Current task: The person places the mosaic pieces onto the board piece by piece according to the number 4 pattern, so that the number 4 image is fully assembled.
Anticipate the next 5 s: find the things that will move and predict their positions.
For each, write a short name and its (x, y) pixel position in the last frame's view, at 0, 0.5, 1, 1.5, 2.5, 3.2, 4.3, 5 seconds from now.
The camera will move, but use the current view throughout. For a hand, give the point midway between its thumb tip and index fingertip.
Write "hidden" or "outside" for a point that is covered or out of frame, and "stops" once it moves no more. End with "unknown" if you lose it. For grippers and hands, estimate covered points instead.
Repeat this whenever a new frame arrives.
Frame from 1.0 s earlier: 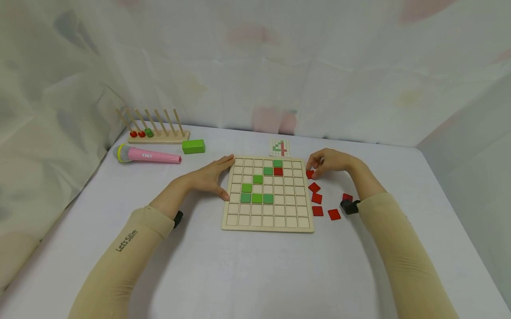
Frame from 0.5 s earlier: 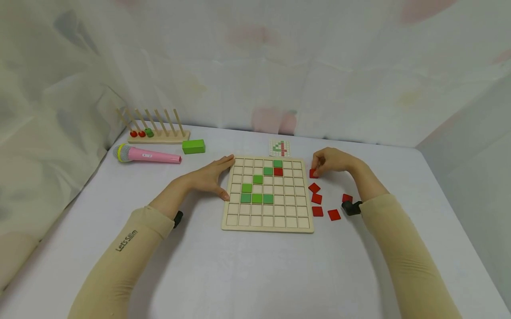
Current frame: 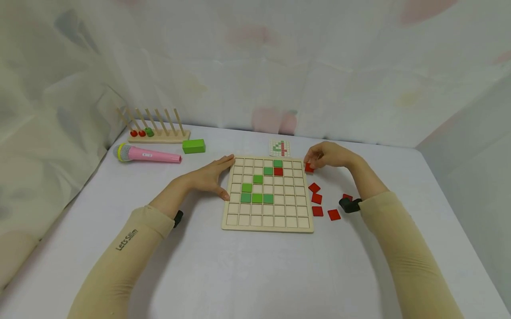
red square mosaic tile: (309, 167) (293, 170) (280, 173) (279, 178) stops
right hand: (304, 165) (288, 167) (277, 170) (273, 173) (273, 177) (286, 171) (311, 185) (310, 189)

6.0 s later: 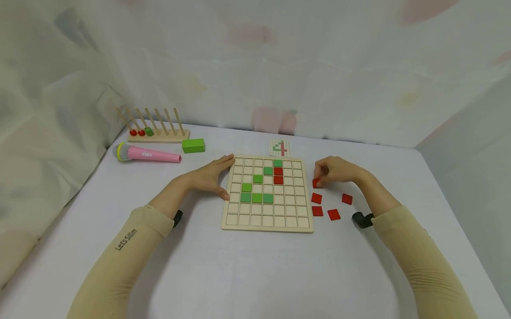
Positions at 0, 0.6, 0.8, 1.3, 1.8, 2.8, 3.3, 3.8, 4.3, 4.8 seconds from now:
red square mosaic tile: (317, 183) (306, 177) (299, 178) (285, 179) (277, 181) (279, 188) stops
right hand: (313, 183) (300, 176) (293, 177) (279, 177) (271, 178) (273, 186) (274, 185) (289, 180) (307, 188) (313, 196)

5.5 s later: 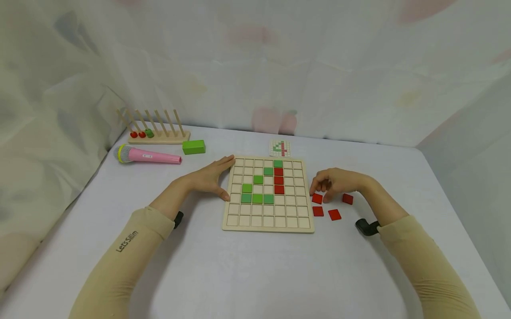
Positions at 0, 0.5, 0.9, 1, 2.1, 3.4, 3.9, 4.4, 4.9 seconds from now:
red square mosaic tile: (317, 198) (320, 197) (320, 196) (320, 196) (295, 194) (279, 198) stops
right hand: (313, 199) (316, 198) (317, 194) (316, 193) (288, 192) (274, 194) (275, 195) (277, 193) (292, 191)

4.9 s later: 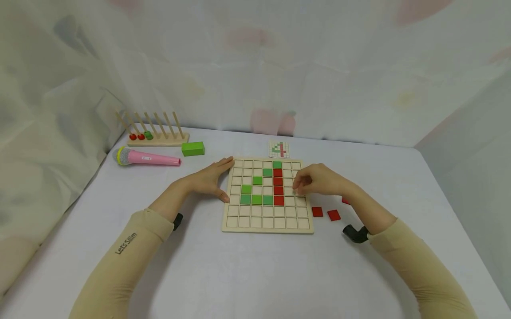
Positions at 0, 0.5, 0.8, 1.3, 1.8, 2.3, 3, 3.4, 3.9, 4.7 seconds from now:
red square mosaic tile: (317, 212) (317, 212) (317, 212) (317, 212) (317, 211) (318, 209) (311, 200) (301, 201) (290, 204) (280, 209)
right hand: (292, 192) (307, 199) (311, 205) (312, 212) (312, 213) (314, 209) (305, 200) (295, 200) (283, 201) (274, 206)

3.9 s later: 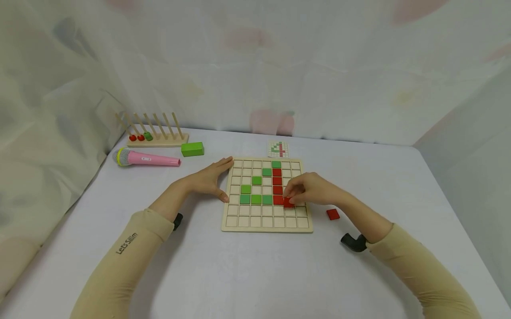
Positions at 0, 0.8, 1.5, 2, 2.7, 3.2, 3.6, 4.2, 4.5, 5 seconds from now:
red square mosaic tile: (289, 203) (279, 209) stops
red square mosaic tile: (333, 214) (333, 214) (333, 214) (333, 214) (333, 214) (333, 214) (332, 214) (333, 214) (332, 213) (322, 209)
right hand: (283, 201) (274, 205) (274, 207) (284, 202) (316, 204) (328, 214) (329, 216) (328, 217) (327, 215) (317, 208)

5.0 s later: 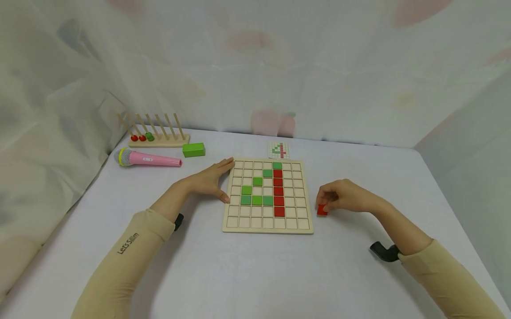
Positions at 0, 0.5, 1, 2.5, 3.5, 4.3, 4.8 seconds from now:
red square mosaic tile: (323, 210) (306, 211) (291, 213) (280, 223) stops
right hand: (318, 210) (301, 211) (285, 212) (274, 221) (308, 192) (337, 194) (344, 201)

